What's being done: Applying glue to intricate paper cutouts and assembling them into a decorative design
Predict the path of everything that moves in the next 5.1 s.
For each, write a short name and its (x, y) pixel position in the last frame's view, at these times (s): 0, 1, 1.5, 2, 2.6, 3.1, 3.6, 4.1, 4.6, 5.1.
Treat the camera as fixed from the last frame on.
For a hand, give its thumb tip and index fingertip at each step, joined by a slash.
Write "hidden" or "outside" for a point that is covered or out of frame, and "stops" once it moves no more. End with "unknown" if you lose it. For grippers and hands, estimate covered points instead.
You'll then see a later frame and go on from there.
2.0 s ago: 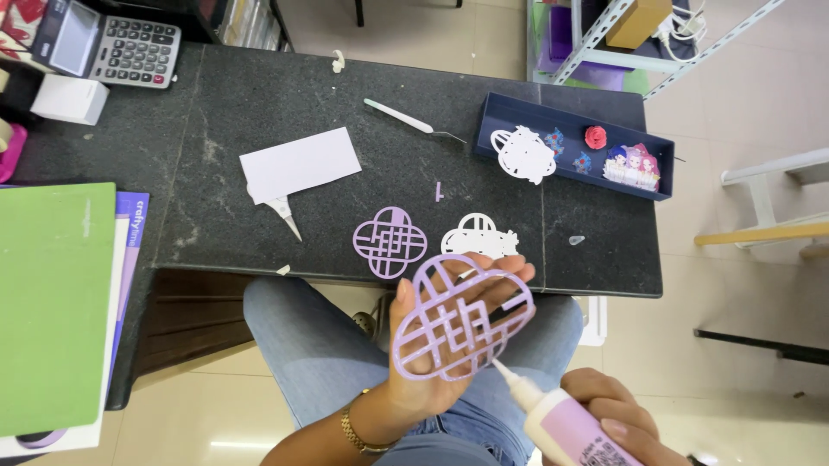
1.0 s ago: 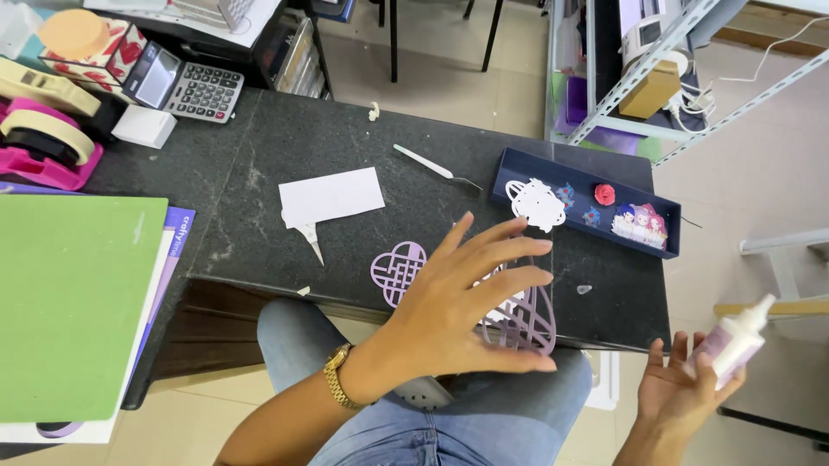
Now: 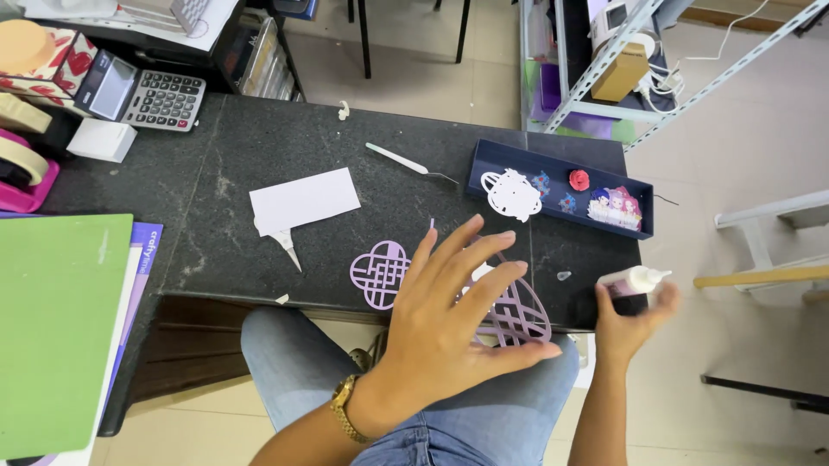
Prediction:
purple paper knot cutout: (510, 311) (518, 318) (522, 337) (527, 317) (599, 361) (584, 377) (572, 377) (565, 375) (545, 374) (539, 366)
left hand: (561, 350)/(521, 276) (556, 332)/(535, 299) (562, 358)/(539, 310) (507, 393)/(460, 289) (534, 341)/(533, 341) (536, 382)/(522, 339) (494, 368)/(465, 364) (479, 342)/(483, 346) (498, 309)/(493, 327) (472, 322)/(463, 324)
right hand: (609, 288)/(673, 291) (560, 324)/(562, 330) (550, 351)/(544, 338) (597, 368)/(574, 358) (686, 421)/(665, 419) (682, 448)/(661, 448) (674, 440)/(653, 443) (665, 447)/(641, 449) (630, 456)/(603, 455) (630, 421)/(599, 430)

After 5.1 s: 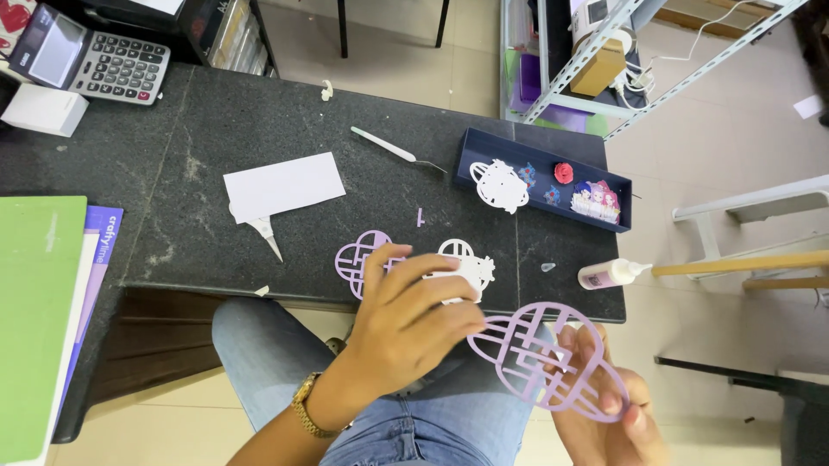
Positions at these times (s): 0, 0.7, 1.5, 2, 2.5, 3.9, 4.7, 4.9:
purple paper knot cutout: (548, 359) (533, 360) (535, 329) (503, 310) (488, 302) (462, 265) stops
left hand: (482, 315)/(472, 317) (545, 364)/(578, 331) (529, 293)/(532, 275) (472, 264)/(468, 280) (457, 263)/(457, 279) (444, 252)/(441, 254) stops
right hand: (635, 410)/(604, 419) (587, 391)/(559, 385) (602, 359)/(630, 338) (543, 333)/(545, 327) (526, 315)/(528, 308) (488, 277)/(488, 274) stops

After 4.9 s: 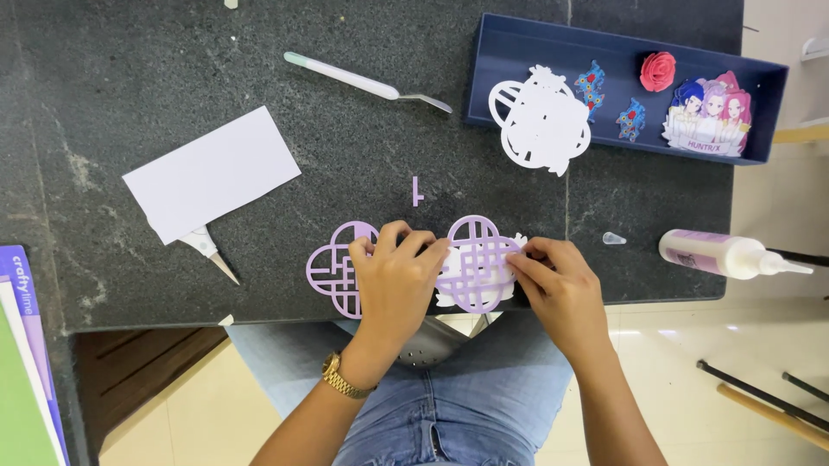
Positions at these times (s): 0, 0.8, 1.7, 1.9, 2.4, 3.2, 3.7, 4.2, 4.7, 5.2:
white paper backing cutout: (477, 267) (477, 267) (477, 267) (477, 267) (477, 267) (477, 267) (477, 267) (477, 267) (480, 283) (483, 275)
left hand: (443, 243)/(446, 244) (455, 248)/(456, 227) (504, 304)/(470, 225) (503, 304)/(467, 225) (502, 304)/(466, 225) (502, 304)/(466, 225) (494, 320)/(471, 262) (452, 351)/(455, 349) (467, 317)/(469, 329) (471, 337)/(455, 357)
right hand: (515, 262)/(512, 259) (513, 263)/(511, 259) (515, 261)/(512, 260) (515, 261)/(512, 260) (516, 271)/(510, 259) (504, 306)/(511, 282) (506, 311)/(507, 292) (501, 314)/(485, 321) (481, 318)/(477, 329) (483, 310)/(479, 322)

